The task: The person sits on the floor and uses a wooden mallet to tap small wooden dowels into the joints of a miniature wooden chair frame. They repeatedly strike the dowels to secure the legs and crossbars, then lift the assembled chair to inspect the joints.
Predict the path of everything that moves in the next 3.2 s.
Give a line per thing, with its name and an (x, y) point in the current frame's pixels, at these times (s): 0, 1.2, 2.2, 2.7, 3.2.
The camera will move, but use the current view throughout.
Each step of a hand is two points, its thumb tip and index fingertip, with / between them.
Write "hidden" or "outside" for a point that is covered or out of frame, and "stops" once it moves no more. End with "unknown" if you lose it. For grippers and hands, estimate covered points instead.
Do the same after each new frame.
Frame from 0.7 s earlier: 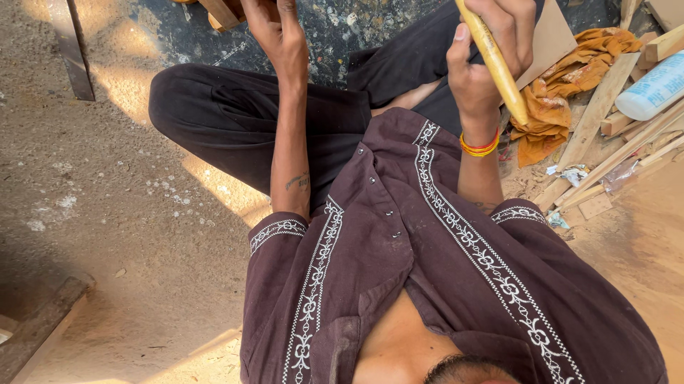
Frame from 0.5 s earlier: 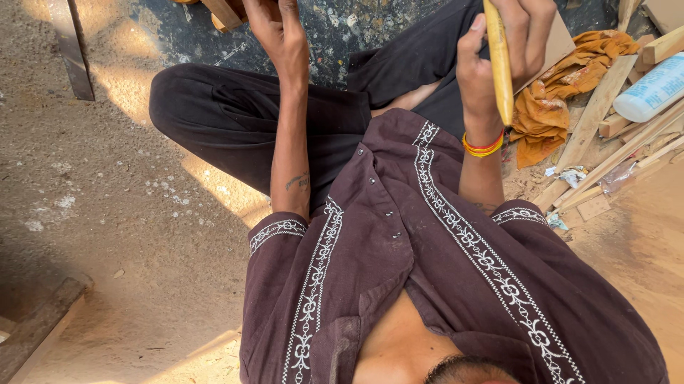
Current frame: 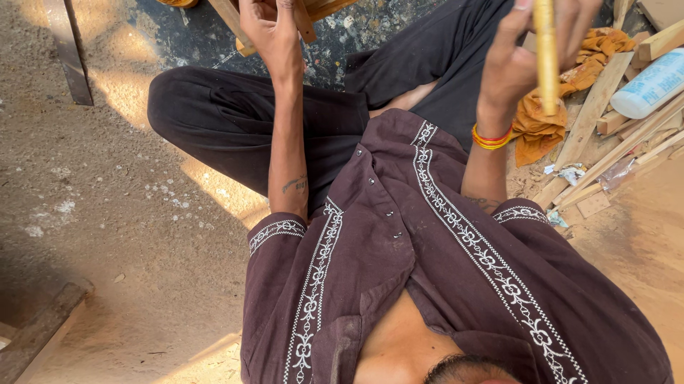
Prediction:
wooden mallet with yellow handle: (546, 51) (523, 67) (660, 17) (661, 44) (623, 50)
miniature wooden chair frame: (294, 13) (339, 21) stops
right hand: outside (508, 17)/(523, 4) outside outside outside

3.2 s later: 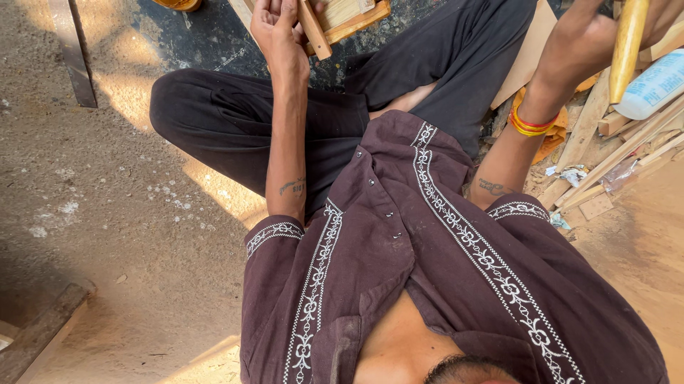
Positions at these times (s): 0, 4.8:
wooden mallet with yellow handle: (628, 45) (592, 94)
miniature wooden chair frame: (332, 17) (348, 20)
left hand: outside (308, 11)/outside
right hand: outside (588, 40)/(602, 34)

